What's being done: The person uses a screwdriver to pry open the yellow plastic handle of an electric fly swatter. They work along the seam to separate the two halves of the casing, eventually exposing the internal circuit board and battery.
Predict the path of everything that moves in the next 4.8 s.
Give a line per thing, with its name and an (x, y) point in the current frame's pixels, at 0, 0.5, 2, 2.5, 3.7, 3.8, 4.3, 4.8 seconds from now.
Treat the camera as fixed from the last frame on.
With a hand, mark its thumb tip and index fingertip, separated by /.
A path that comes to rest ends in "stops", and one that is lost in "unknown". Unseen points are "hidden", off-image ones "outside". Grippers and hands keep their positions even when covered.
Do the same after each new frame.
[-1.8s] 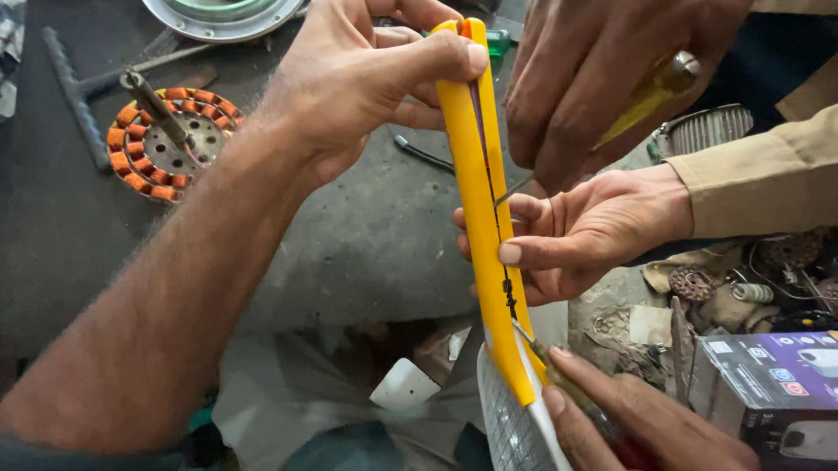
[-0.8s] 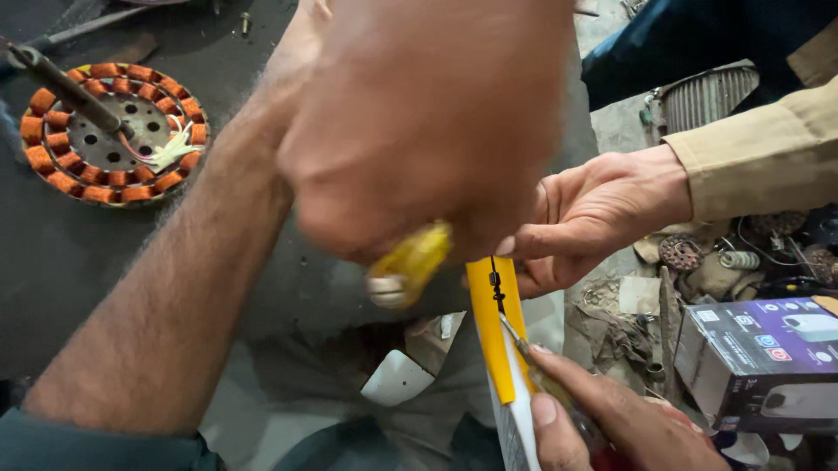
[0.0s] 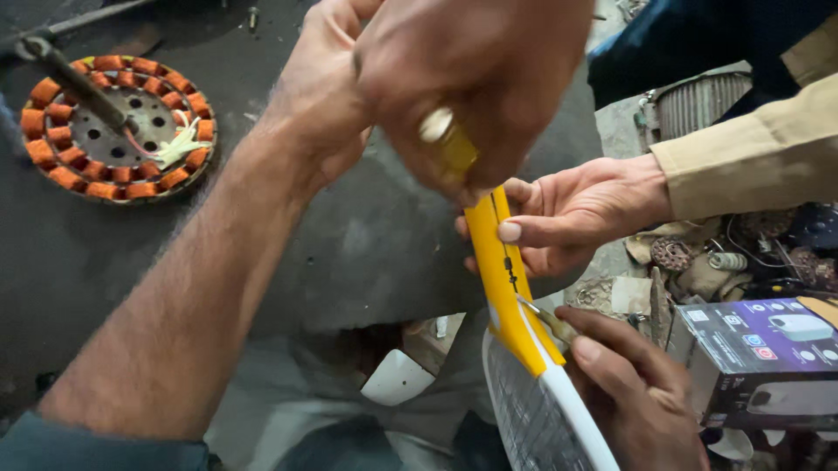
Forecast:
yellow and white electric fly swatter: (519, 330) (523, 323) (520, 308) (531, 308) (522, 299) (526, 298) (531, 299) (512, 263)
small red and clear tester screwdriver: (560, 330) (560, 323) (569, 329) (612, 308) (574, 289) (577, 290) (582, 297) (572, 245)
left hand: (450, 59)/(452, 40) (461, 69)/(451, 50) (457, 75)/(442, 61) (457, 78)/(440, 64) (473, 86)/(467, 91) (475, 162)/(461, 149) (535, 285)/(525, 275) (515, 236)/(518, 243)
right hand: (587, 344)/(567, 319) (583, 343)/(566, 314) (544, 335)/(559, 296) (585, 316)/(589, 291) (547, 325)/(537, 292) (546, 334)/(540, 293) (549, 340)/(549, 293) (541, 296)/(543, 243)

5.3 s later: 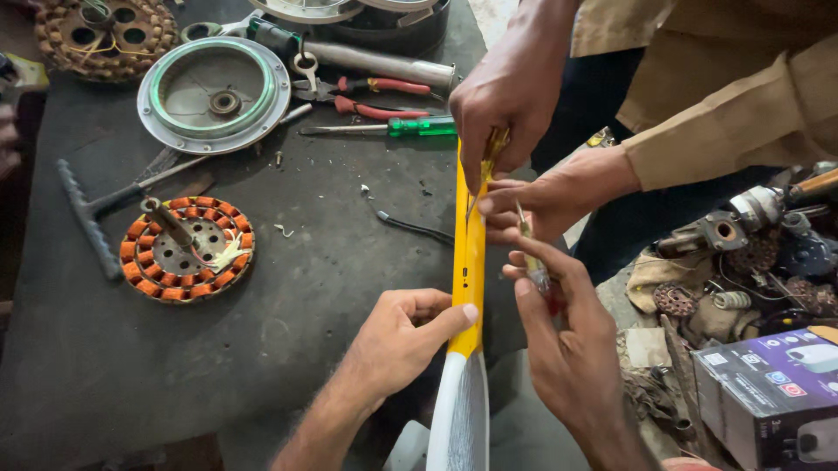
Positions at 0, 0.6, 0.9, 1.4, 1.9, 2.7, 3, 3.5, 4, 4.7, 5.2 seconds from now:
yellow and white electric fly swatter: (465, 330) (467, 334) (470, 338) (474, 337) (471, 331) (453, 320) (463, 318) (461, 354) (461, 368) (486, 290) (562, 270)
small red and clear tester screwdriver: (537, 268) (498, 223) (480, 217) (482, 178) (557, 267) (528, 303) (537, 384) (562, 420) (568, 443) (622, 320) (709, 292)
left hand: (468, 311)/(473, 322) (475, 317)/(471, 327) (477, 320)/(468, 329) (477, 321)/(471, 324) (477, 308)/(473, 317) (452, 294)/(467, 307) (464, 281)/(483, 303) (455, 320)/(493, 336) (448, 312)/(488, 337) (476, 288)/(524, 333) (510, 197)/(556, 239)
right hand: (520, 286)/(521, 245) (474, 216)/(475, 210) (457, 213)/(471, 204) (449, 171)/(468, 164) (523, 257)/(509, 254) (515, 317)/(497, 290) (516, 396)/(502, 364) (526, 449)/(513, 413) (528, 468)/(526, 434) (602, 349)/(559, 332) (721, 324)/(658, 318)

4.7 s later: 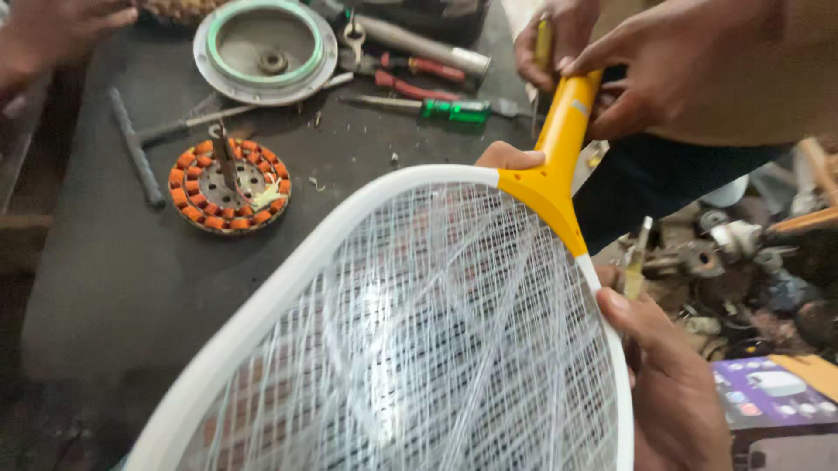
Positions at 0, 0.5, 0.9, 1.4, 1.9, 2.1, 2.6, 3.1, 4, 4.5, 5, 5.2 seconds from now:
yellow and white electric fly swatter: (511, 242) (582, 220) (813, 82) outside outside (758, 186) (585, 280) (512, 252) (404, 370) (414, 378) (417, 340) (411, 344)
small red and clear tester screwdriver: (635, 272) (716, 233) hidden hidden hidden hidden hidden (546, 310) (551, 308) (554, 306) (510, 302) (506, 301)
left hand: (508, 227)/(547, 278) (539, 150)/(576, 196) (668, 10)/(713, 75) outside/(741, 29) (744, 63)/(759, 84) (678, 133)/(704, 141) (550, 238)/(569, 232) (545, 164)/(551, 183) (391, 348)/(425, 372) (434, 361)/(450, 342) (452, 348)/(442, 289) (448, 348)/(426, 308)
right hand: (616, 298)/(574, 289) (727, 262)/(671, 260) outside outside outside (771, 276)/(754, 259) (601, 309)/(560, 312) (527, 308)/(514, 299) (503, 280)/(475, 246) (521, 306)/(494, 281) (468, 342)/(445, 290) (460, 344)/(441, 293)

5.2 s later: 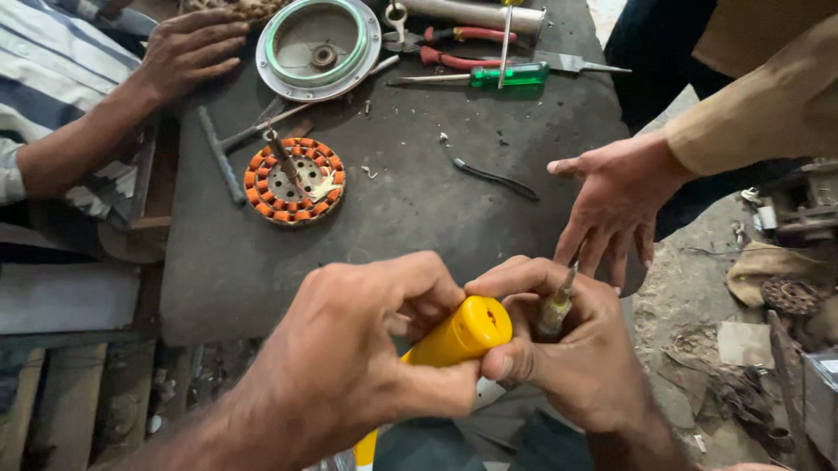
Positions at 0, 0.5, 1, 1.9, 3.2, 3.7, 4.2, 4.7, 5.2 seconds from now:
yellow and white electric fly swatter: (432, 356) (385, 362) (442, 316) (394, 355) (354, 369) (339, 368) (346, 355) (356, 345) (355, 333)
small red and clear tester screwdriver: (555, 310) (568, 256) (561, 270) (527, 317) (534, 228) (534, 231) (549, 246) (569, 247) (559, 210)
left hand: (470, 370)/(450, 317) (479, 310)/(478, 255) (479, 334)/(479, 274) (416, 395)/(452, 311) (446, 283)/(445, 239) (453, 293)/(434, 246) (432, 301)/(455, 250) (446, 297)/(472, 248) (450, 257)/(473, 211)
right hand: (491, 360)/(477, 293) (496, 290)/(502, 247) (495, 327)/(506, 268) (452, 397)/(486, 332) (492, 258)/(490, 216) (493, 260)/(492, 216) (491, 287)/(498, 236) (499, 288)/(507, 232) (498, 241)/(503, 198)

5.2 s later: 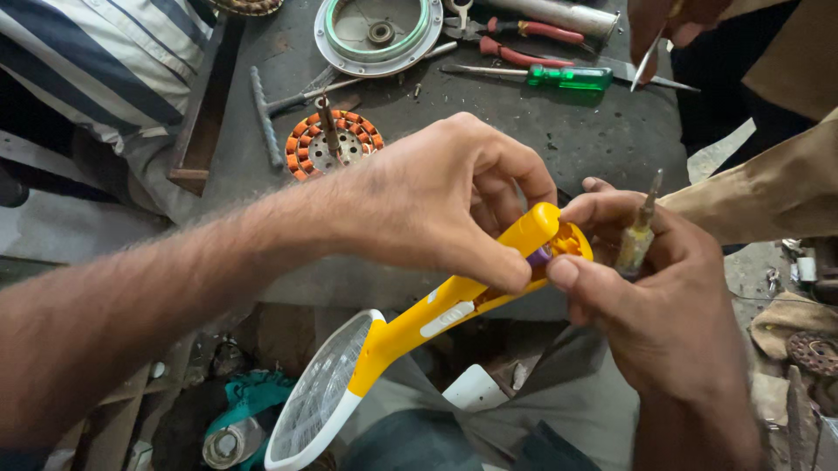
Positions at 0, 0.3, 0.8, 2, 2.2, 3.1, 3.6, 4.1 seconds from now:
yellow and white electric fly swatter: (398, 335) (400, 332) (410, 326) (408, 333) (499, 358) (492, 369) (431, 321) (442, 318)
small red and clear tester screwdriver: (635, 243) (633, 230) (616, 200) (616, 251) (623, 339) (610, 346) (558, 302) (529, 277)
left hand: (520, 279)/(545, 231) (528, 263)/(544, 218) (550, 229)/(547, 198) (541, 289)/(543, 243) (525, 400)/(530, 321) (532, 432)/(531, 342) (565, 212)/(538, 179) (555, 195)/(529, 174)
right hand: (560, 265)/(571, 219) (562, 246)/(568, 206) (569, 201)/(565, 186) (549, 270)/(556, 240) (541, 386)/(567, 328) (529, 410)/(561, 345) (570, 301)/(568, 261) (529, 290)/(527, 267)

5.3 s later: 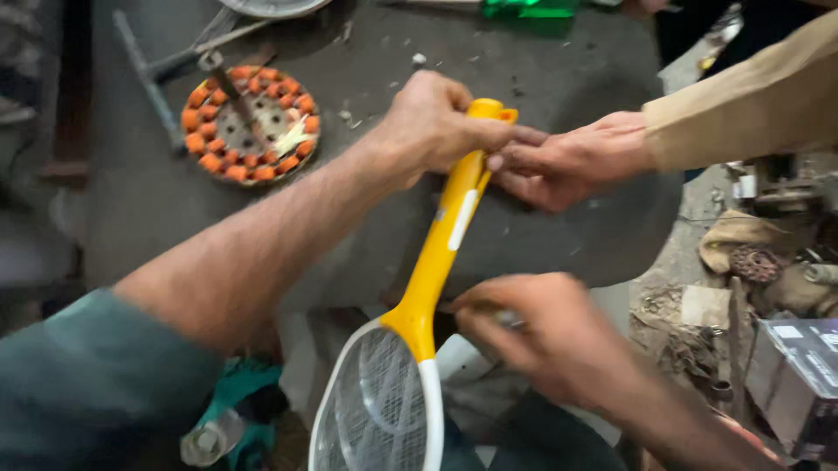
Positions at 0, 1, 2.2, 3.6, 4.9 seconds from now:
small red and clear tester screwdriver: (498, 315) (481, 263) (482, 277) (476, 242) (493, 250)
left hand: (502, 136)/(475, 138) (508, 130)/(476, 132) (500, 130)/(460, 132) (491, 135)/(451, 127) (485, 134)/(446, 133)
right hand: (460, 309)/(457, 293) (486, 260)/(472, 258) (495, 271)/(472, 256) (439, 257)/(453, 196) (464, 246)/(479, 207)

